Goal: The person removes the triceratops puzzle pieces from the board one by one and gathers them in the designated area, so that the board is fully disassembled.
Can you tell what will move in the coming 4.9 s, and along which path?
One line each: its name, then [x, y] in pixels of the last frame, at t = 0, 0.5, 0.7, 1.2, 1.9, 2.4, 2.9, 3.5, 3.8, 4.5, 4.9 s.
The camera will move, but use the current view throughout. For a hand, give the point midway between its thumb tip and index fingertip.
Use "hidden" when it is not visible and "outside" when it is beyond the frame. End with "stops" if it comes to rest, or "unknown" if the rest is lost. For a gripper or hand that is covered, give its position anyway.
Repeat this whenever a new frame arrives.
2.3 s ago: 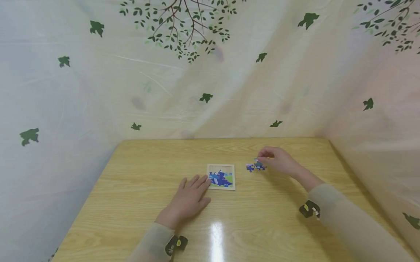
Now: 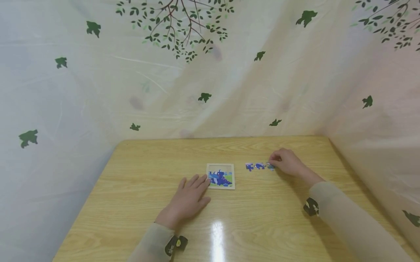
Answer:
right hand: [269, 162] [270, 162] [270, 162] [270, 162] [253, 156] [229, 165] [217, 173] [215, 176] stops

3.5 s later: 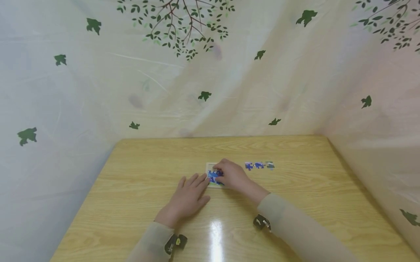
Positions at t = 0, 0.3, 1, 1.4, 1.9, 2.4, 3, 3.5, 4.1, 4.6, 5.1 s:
light blue puzzle piece: [213, 175] [213, 174] [213, 175] [213, 175] [214, 174] [214, 173] [223, 166] [225, 166] [230, 170] [240, 171] [250, 173]
right hand: [215, 174] [215, 175] [215, 174] [215, 174] [216, 173] [218, 172] [227, 166] [229, 165] [234, 167] [244, 169] [253, 170]

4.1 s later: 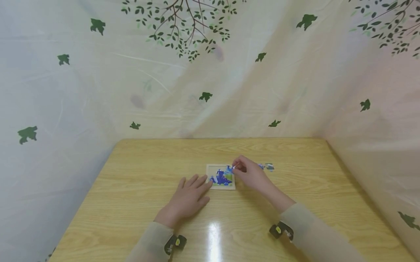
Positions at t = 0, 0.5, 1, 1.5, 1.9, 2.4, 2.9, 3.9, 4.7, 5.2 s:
light blue puzzle piece: [230, 170] [240, 172] [250, 174] [250, 177] [250, 177] [249, 177] [249, 177] [249, 177] [250, 178] [253, 178]
right hand: [233, 168] [243, 170] [253, 171] [252, 174] [253, 174] [253, 174] [253, 174] [252, 175] [253, 175] [253, 170]

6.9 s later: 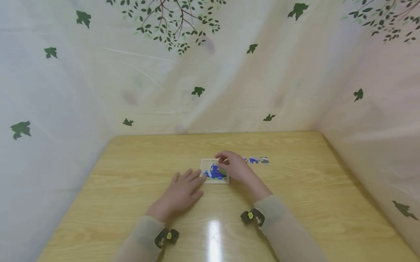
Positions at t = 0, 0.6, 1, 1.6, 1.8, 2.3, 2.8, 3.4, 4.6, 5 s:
dark blue puzzle piece: [215, 170] [215, 170] [215, 171] [215, 171] [215, 171] [215, 171] [215, 170] [215, 170] [215, 170] [224, 164]

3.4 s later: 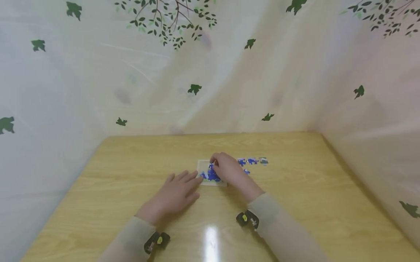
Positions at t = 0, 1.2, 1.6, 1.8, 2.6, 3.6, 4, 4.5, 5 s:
dark blue puzzle piece: [212, 170] [212, 170] [221, 164] [232, 163] [252, 167] [256, 172] stops
right hand: [212, 165] [212, 164] [221, 158] [232, 157] [253, 160] [257, 166] stops

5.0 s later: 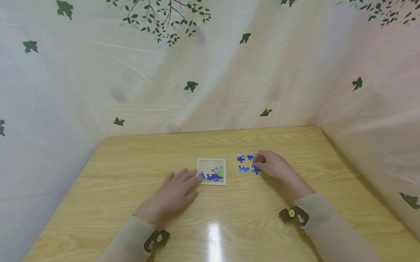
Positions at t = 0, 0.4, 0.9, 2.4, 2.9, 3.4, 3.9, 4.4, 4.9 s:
right hand: [255, 163] [255, 164] [255, 162] [222, 168] stops

